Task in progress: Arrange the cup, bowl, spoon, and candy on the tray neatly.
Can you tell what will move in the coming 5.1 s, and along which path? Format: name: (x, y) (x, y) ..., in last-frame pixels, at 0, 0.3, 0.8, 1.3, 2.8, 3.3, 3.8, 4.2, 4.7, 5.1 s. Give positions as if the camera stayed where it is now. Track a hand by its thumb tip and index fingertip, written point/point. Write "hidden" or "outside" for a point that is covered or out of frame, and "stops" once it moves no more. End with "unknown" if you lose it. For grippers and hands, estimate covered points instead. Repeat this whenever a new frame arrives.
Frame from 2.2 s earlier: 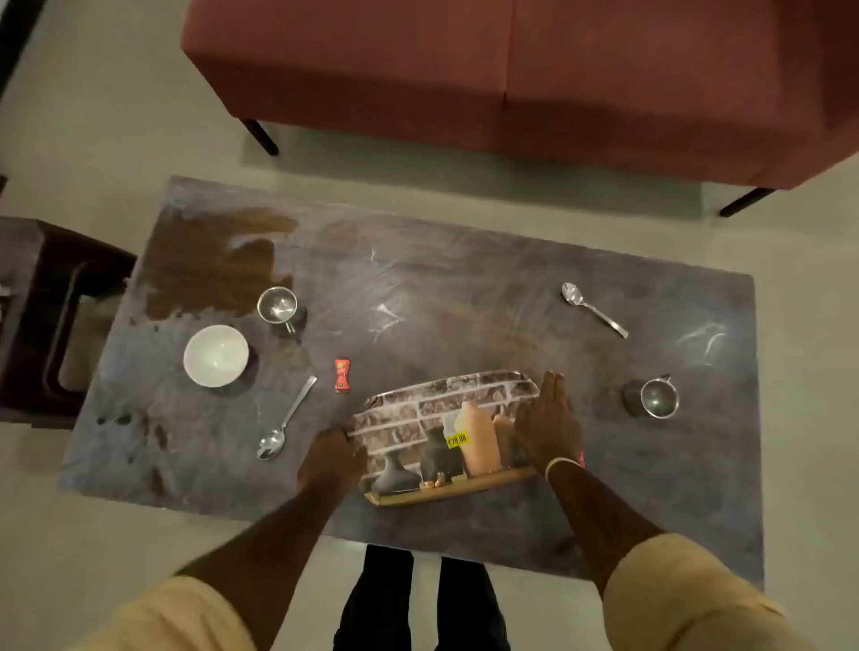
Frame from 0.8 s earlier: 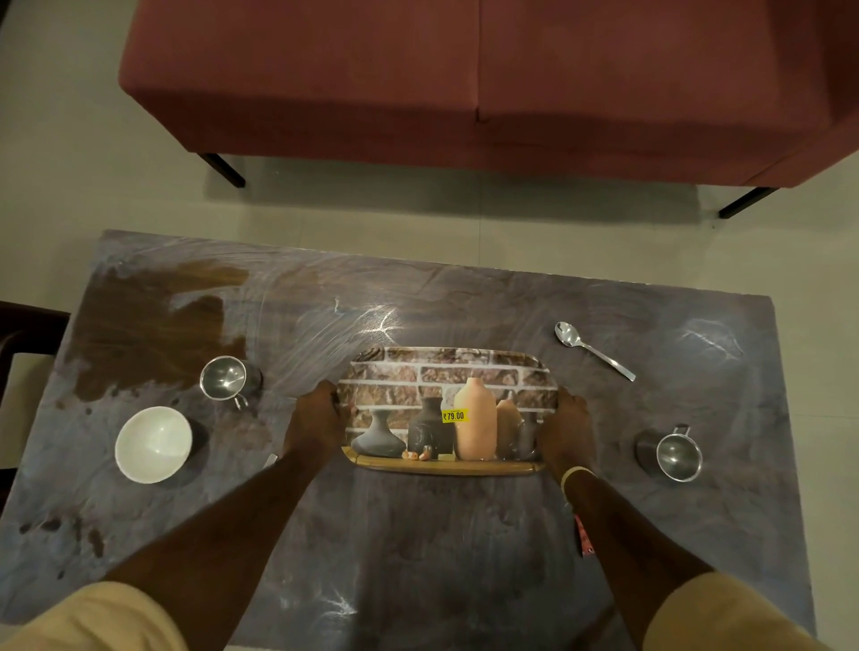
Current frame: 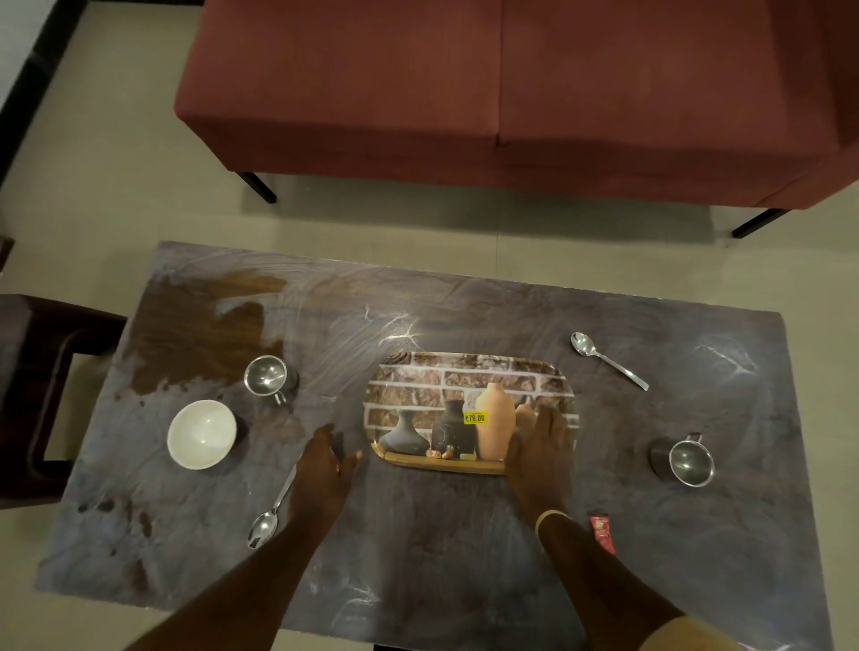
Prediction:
steel cup with handle: (267, 377) (267, 377) (267, 377) (266, 376) (419, 377) stops
left hand: (361, 454)/(338, 430) (287, 461)/(286, 454) (240, 415)/(243, 422) (242, 376)/(245, 379) (421, 351)/(429, 350) (430, 354)/(434, 336) (574, 454)/(563, 461) (677, 479)/(677, 458) (705, 500)/(686, 451) (707, 489)/(693, 449)
right hand: (515, 431)/(538, 412) (398, 437)/(413, 410) (281, 412)/(289, 405) (272, 399)/(282, 401) unknown

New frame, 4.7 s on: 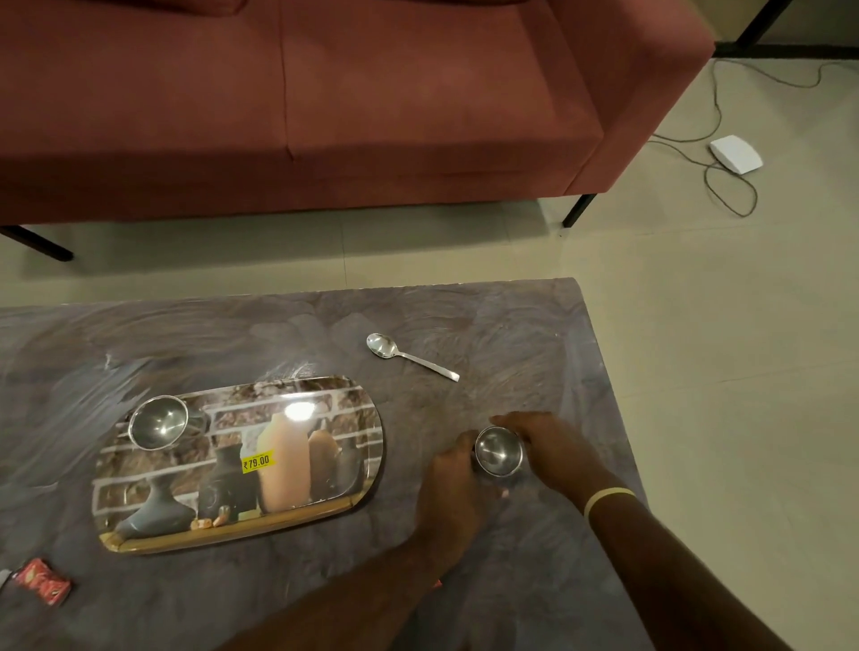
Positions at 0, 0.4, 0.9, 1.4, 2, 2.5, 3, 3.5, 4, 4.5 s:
steel cup with handle: (498, 452) (499, 456) (324, 431) (237, 409) (226, 415) stops
left hand: (512, 489)/(489, 438) (509, 475)/(493, 433) (328, 459)/(333, 404) (231, 432)/(235, 385) (219, 441)/(226, 389) (217, 442)/(218, 381) (5, 474)/outside outside outside outside
right hand: (510, 437)/(494, 420) (516, 439)/(506, 439) (355, 424)/(351, 423) (266, 408)/(264, 408) (258, 412)/(254, 418) (259, 417)/(260, 402) (170, 435)/(186, 401) outside outside outside

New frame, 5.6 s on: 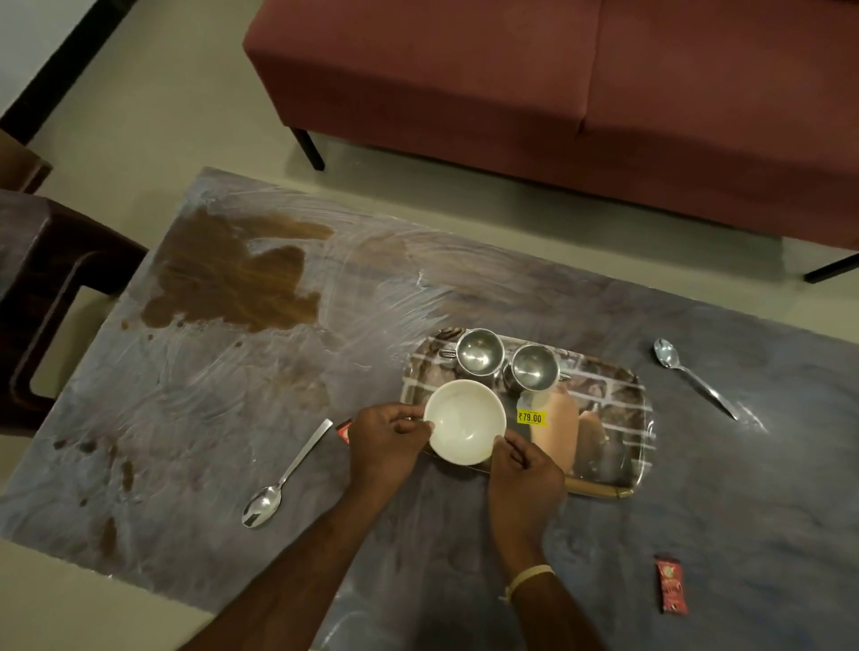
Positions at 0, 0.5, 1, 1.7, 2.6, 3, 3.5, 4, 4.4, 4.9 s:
steel spoon: (694, 377) (694, 377) (694, 377) (694, 377) (697, 387) (636, 413) (587, 430) (577, 422) (571, 419) (568, 418)
left hand: (430, 425)/(423, 413) (434, 422)/(429, 408) (449, 483)/(443, 473) (665, 386)/(654, 380) (665, 360)/(665, 357) (603, 405)/(607, 398) (585, 428)/(586, 432) (580, 423)/(565, 427) (568, 426)/(557, 425) (542, 430)/(533, 416)
right hand: (501, 437)/(505, 429) (506, 436)/(507, 426) (600, 488)/(599, 479) (738, 437)/(732, 429) (738, 412)/(730, 408) (693, 429)/(681, 424) (635, 442)/(622, 435) (621, 431)/(613, 424) (617, 430)/(610, 420) (581, 417)/(583, 395)

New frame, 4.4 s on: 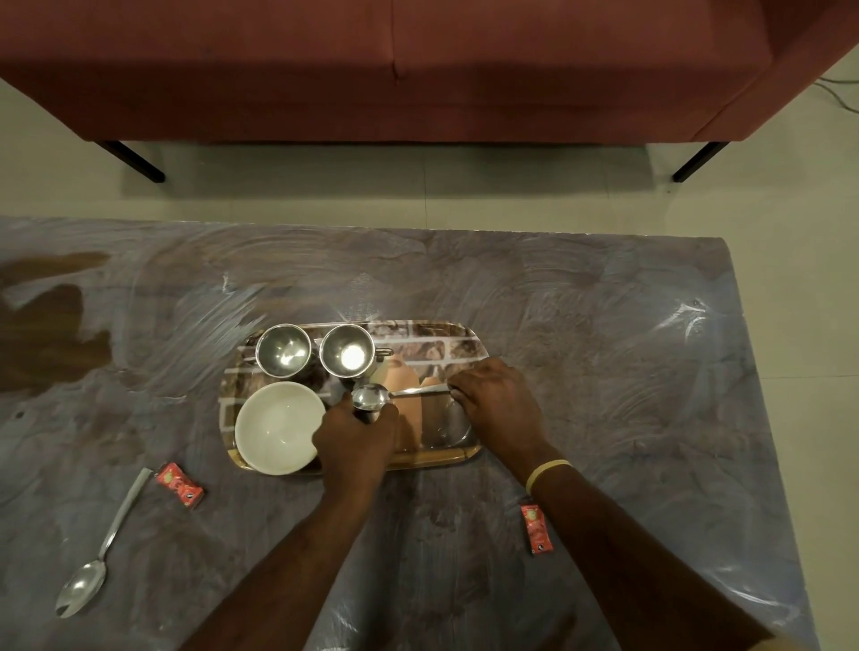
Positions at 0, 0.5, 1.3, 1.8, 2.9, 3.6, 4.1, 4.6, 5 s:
steel spoon: (105, 548) (105, 548) (104, 551) (105, 554) (399, 454) (408, 429) stops
left hand: (389, 404)/(383, 405) (338, 422)/(331, 409) (39, 630)/(32, 624) (50, 604)/(58, 591) (351, 464)/(352, 450) (367, 441)/(369, 421) (374, 462)/(347, 433) (365, 489)/(349, 460) (244, 512)/(250, 509)
right hand: (453, 390)/(449, 381) (385, 394)/(394, 368) (150, 517)/(118, 499) (130, 510)/(126, 510) (451, 453)/(440, 438) (448, 432)/(439, 420) (449, 392)/(446, 371) (450, 394)/(446, 377) (336, 511)/(328, 517)

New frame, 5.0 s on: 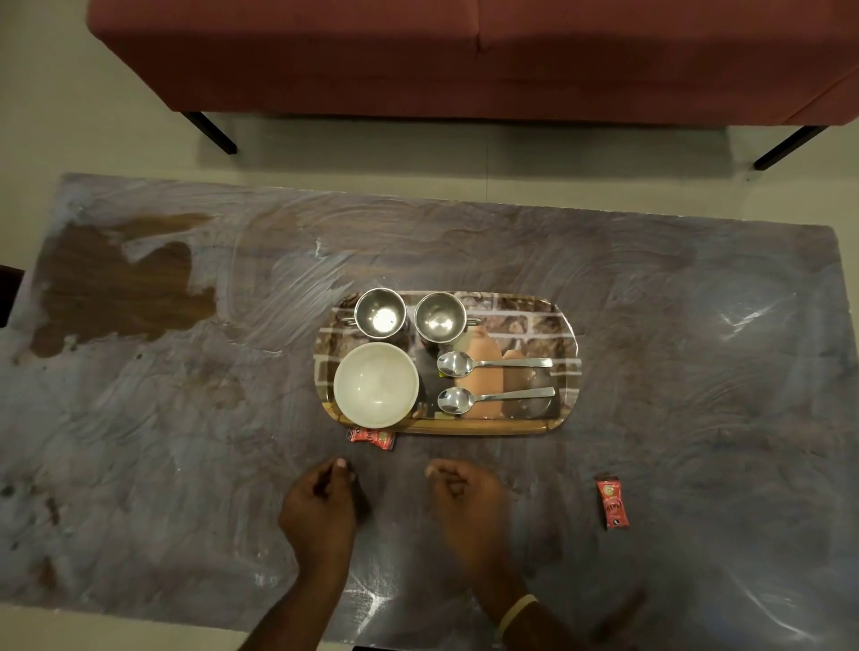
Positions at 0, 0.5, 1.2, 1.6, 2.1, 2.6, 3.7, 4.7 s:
red wrapped candy: (372, 438) (374, 439) (483, 439) (505, 339) (496, 329) stops
red wrapped candy: (612, 503) (612, 503) (612, 503) (612, 503) (612, 503) (612, 503) (603, 497) (522, 338)
left hand: (339, 459)/(343, 458) (348, 435)/(347, 427) (473, 460)/(483, 460) (508, 369)/(517, 367) (493, 350)/(498, 355) (507, 394)/(517, 403) (601, 532)/(599, 529) (511, 361)/(523, 365)
right hand: (427, 466)/(421, 471) (387, 441)/(383, 463) (513, 424)/(502, 426) (518, 317)/(515, 322) (509, 303)/(506, 304) (565, 327)/(558, 323) (616, 479)/(610, 476) (529, 313)/(523, 311)

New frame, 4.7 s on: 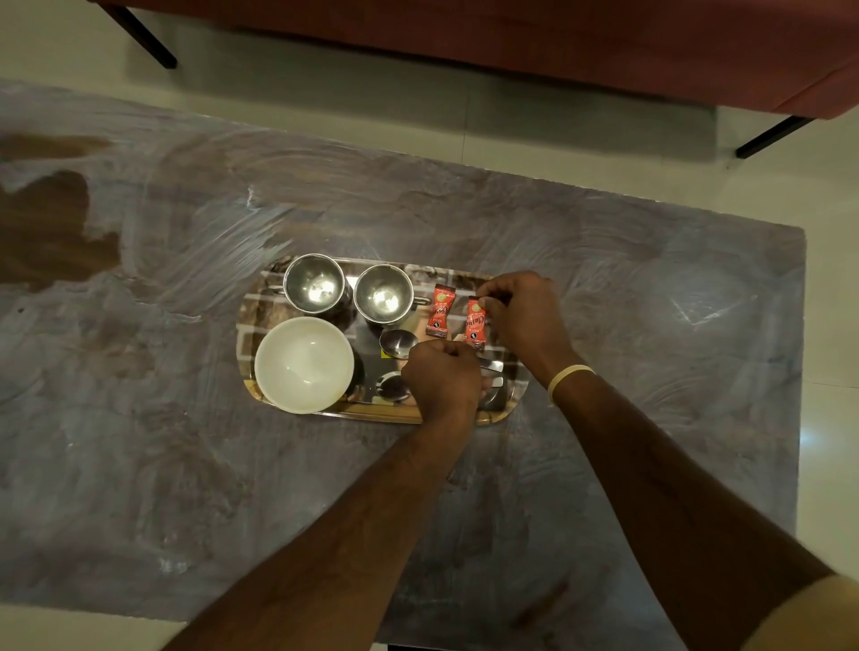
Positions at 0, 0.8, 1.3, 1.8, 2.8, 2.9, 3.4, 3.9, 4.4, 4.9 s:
patterned serving tray: (384, 341) (384, 341) (384, 341) (384, 341) (134, 347) (93, 349) outside outside outside outside
red wrapped candy: (475, 322) (473, 317) (10, 228) stops
left hand: (460, 347)/(473, 352) (469, 350)/(469, 347) (381, 448)/(385, 440) (200, 342)/(202, 346) (31, 447)/(24, 433) outside outside outside outside outside
right hand: (485, 296)/(480, 293) (487, 294)/(482, 293) (545, 354)/(535, 355) (526, 356)/(529, 340) (266, 253)/(254, 250) (207, 236)/(196, 238) (8, 217)/(9, 222) outside outside outside

